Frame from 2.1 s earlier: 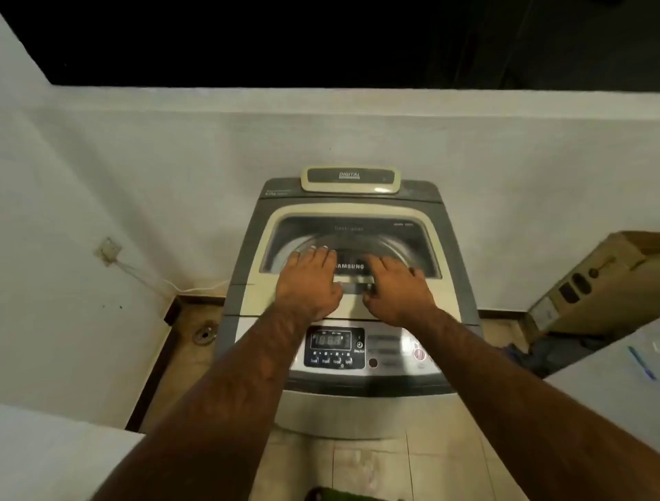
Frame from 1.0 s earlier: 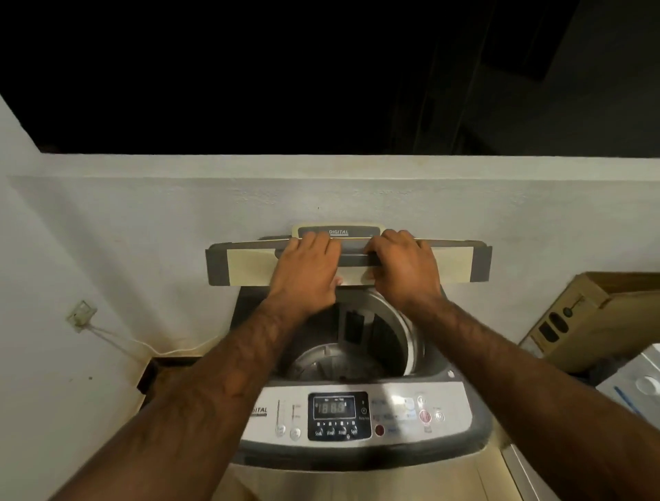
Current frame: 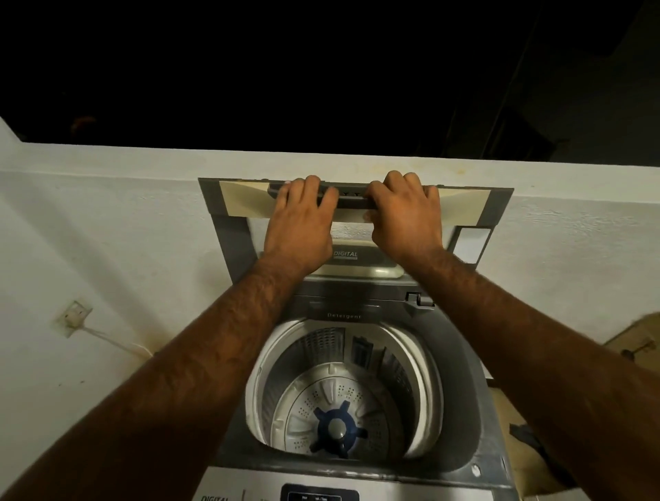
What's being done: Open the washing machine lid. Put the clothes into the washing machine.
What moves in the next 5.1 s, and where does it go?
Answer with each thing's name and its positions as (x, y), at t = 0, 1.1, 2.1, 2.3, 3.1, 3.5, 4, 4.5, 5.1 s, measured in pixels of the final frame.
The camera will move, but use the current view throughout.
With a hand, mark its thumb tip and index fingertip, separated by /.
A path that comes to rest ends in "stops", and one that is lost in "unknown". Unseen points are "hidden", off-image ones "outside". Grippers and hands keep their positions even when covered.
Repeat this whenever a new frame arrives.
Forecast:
left hand: (325, 233)/(328, 190) (326, 262)/(329, 199) outside outside outside outside outside outside outside
right hand: (371, 218)/(372, 188) (379, 259)/(378, 204) outside outside outside outside outside outside outside

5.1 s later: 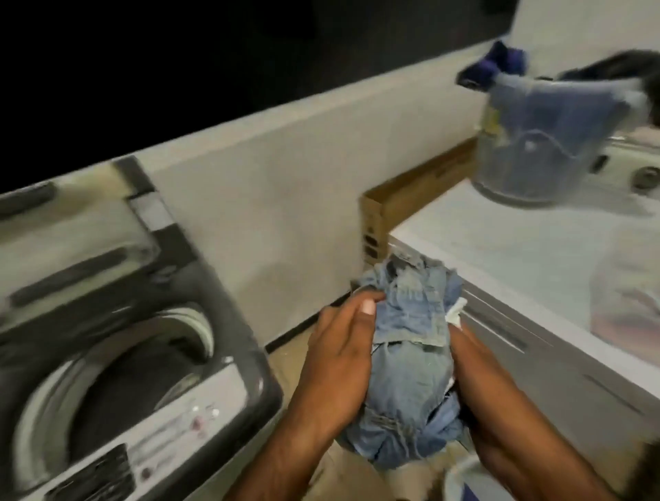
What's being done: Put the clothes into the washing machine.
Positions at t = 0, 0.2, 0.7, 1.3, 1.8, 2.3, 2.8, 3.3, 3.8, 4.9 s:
light blue denim garment: (407, 362) (251, 298) (103, 356) (166, 408) (166, 408) hidden hidden hidden hidden hidden
blue and pale grey garment: (485, 498) (485, 498) (485, 498) (485, 498) (485, 498) (485, 498) (480, 499) outside outside (143, 411)
left hand: (365, 295)/(389, 288) (126, 238)/(158, 231) (1, 307)/(39, 302) (96, 340)/(109, 338) (381, 356)/(383, 364) outside (477, 480)/(459, 465) (495, 476)/(495, 483) (537, 447)/(525, 441) (131, 316)/(145, 325)
right hand: (431, 307)/(409, 314) (260, 265)/(255, 257) (57, 309)/(54, 324) (100, 349)/(96, 348) (381, 370)/(375, 365) outside (497, 499)/outside outside outside/(563, 490) (147, 342)/(154, 333)

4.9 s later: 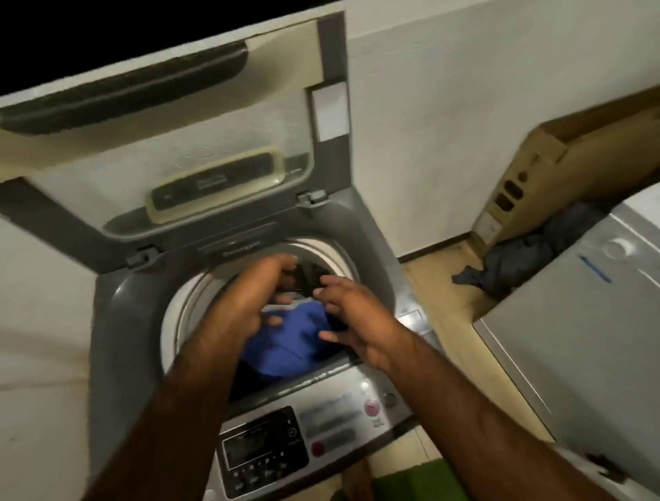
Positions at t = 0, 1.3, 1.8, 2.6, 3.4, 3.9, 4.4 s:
white garment: outside outside outside outside (488, 331) (249, 285) (297, 344)
right hand: (315, 295)/(315, 280) outside unknown

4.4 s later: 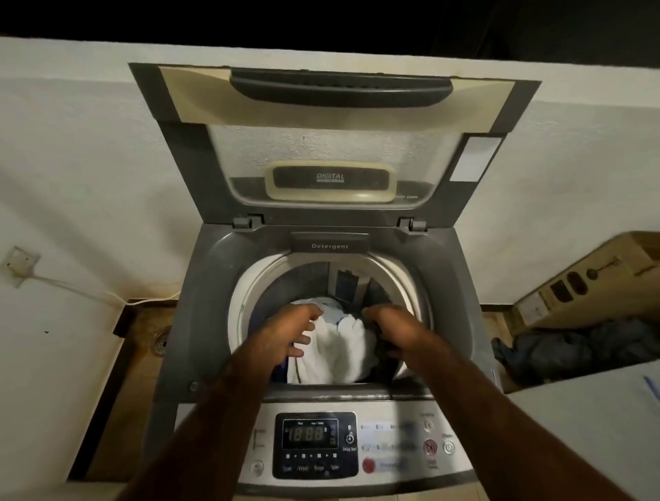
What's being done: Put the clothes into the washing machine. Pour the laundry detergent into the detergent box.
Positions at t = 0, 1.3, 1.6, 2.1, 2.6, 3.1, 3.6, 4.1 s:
grey detergent drawer: (330, 245) (330, 245) (329, 249) (331, 261) (329, 254) (313, 247) stops
left hand: (322, 313)/(320, 319) (323, 235)/(324, 238) (322, 237)/(325, 241) (320, 253)/(326, 260) (318, 257)/(321, 276) (399, 277)/(404, 291) outside outside
right hand: (362, 312)/(364, 318) (352, 233)/(339, 237) (348, 236)/(336, 245) (349, 252)/(335, 262) (349, 264)/(339, 281) (391, 291)/(384, 288) outside outside

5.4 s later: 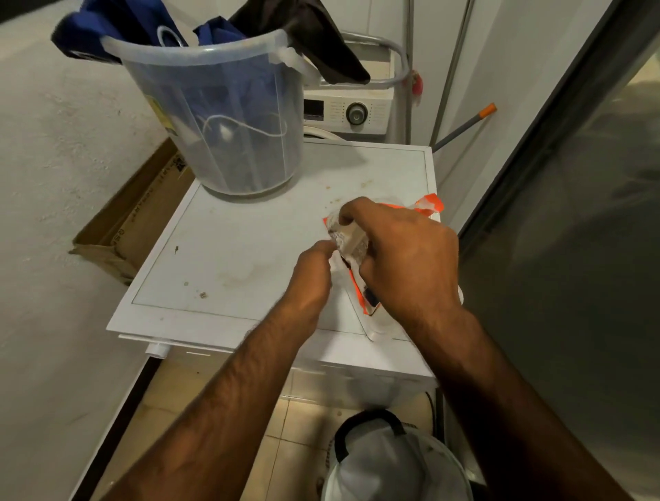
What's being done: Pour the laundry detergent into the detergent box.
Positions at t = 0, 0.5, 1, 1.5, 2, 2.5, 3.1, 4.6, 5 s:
orange and white detergent packet: (361, 253) (115, 275) hidden hidden hidden hidden hidden hidden outside
right hand: (360, 253)/(351, 224) (104, 390)/(9, 339) unknown

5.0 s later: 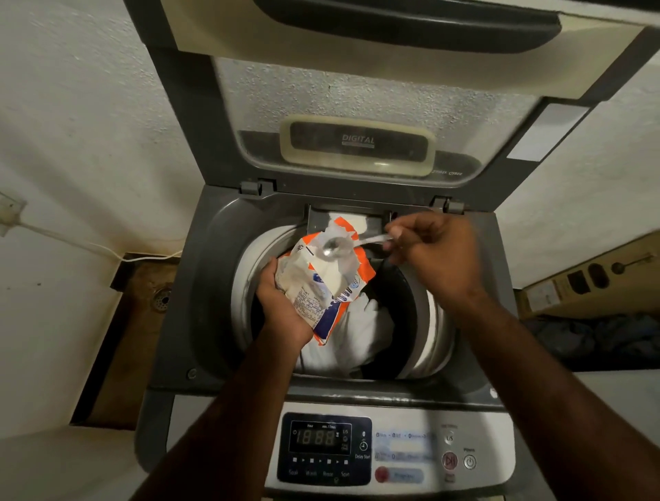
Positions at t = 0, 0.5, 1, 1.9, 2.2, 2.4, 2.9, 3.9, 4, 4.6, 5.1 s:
orange and white detergent packet: (325, 279) (320, 284) (309, 284) (327, 275) (370, 264) (427, 266) outside outside outside outside hidden
small clear plastic spoon: (353, 244) (347, 247) (366, 219) (335, 275) hidden hidden hidden hidden hidden hidden hidden
left hand: (278, 260)/(308, 255) (275, 263)/(302, 261) (263, 265)/(282, 265) (291, 255)/(322, 249) (320, 244)/(359, 234) (383, 245)/(439, 239) outside outside outside outside outside
right hand: (398, 229)/(387, 228) (391, 239)/(382, 242) (391, 225)/(387, 221) (341, 267)/(331, 265) (378, 293)/(396, 228) (406, 329)/(455, 238) outside outside outside outside outside

